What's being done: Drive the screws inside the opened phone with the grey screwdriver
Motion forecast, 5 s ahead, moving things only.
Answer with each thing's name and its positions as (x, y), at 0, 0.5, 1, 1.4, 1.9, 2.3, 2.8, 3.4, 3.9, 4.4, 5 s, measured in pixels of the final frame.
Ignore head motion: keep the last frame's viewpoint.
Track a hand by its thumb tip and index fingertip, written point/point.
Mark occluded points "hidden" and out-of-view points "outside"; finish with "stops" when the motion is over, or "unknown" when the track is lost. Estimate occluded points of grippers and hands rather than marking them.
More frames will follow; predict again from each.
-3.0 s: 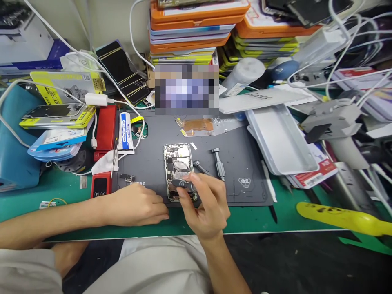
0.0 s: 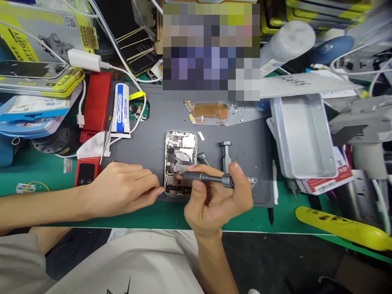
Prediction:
grey precision screwdriver: (205, 177) (188, 185) (202, 177) (219, 179) (220, 173) (223, 175) (224, 177) (223, 178) (216, 177) (214, 175) (214, 174)
left hand: (162, 188)/(149, 190) (159, 185)/(145, 190) (162, 180)/(150, 184) (172, 175)/(171, 175) (166, 175)/(169, 173) (172, 177)/(168, 177) (163, 174)/(167, 173) (168, 178)/(165, 176) (168, 177)/(166, 176) (172, 179)/(165, 178) (162, 176)/(165, 175)
right hand: (193, 181)/(231, 166) (183, 186)/(190, 176) (182, 180)/(225, 166) (196, 183)/(256, 167) (199, 177)/(254, 158) (202, 180)/(262, 162) (204, 182)/(260, 164) (204, 181)/(258, 163) (202, 182)/(247, 159) (208, 179)/(240, 152) (208, 179)/(238, 153)

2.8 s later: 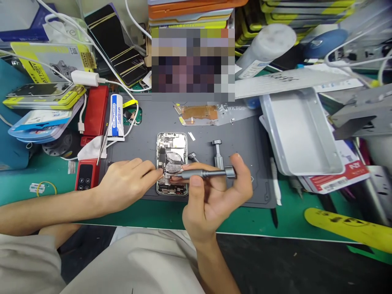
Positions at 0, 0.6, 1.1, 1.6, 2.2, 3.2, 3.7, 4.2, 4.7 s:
grey precision screwdriver: (204, 173) (202, 174) (197, 173) stops
left hand: (154, 173)/(159, 173) (159, 177)/(157, 176) (158, 176)/(158, 176) (161, 178)/(158, 177) (153, 175)/(157, 175) (160, 175)/(156, 176) (152, 173)/(156, 175) (154, 172)/(156, 173) (156, 174)/(156, 176)
right hand: (189, 179)/(231, 159) (189, 179)/(229, 158) (187, 179)/(220, 155) (192, 176)/(219, 150) stops

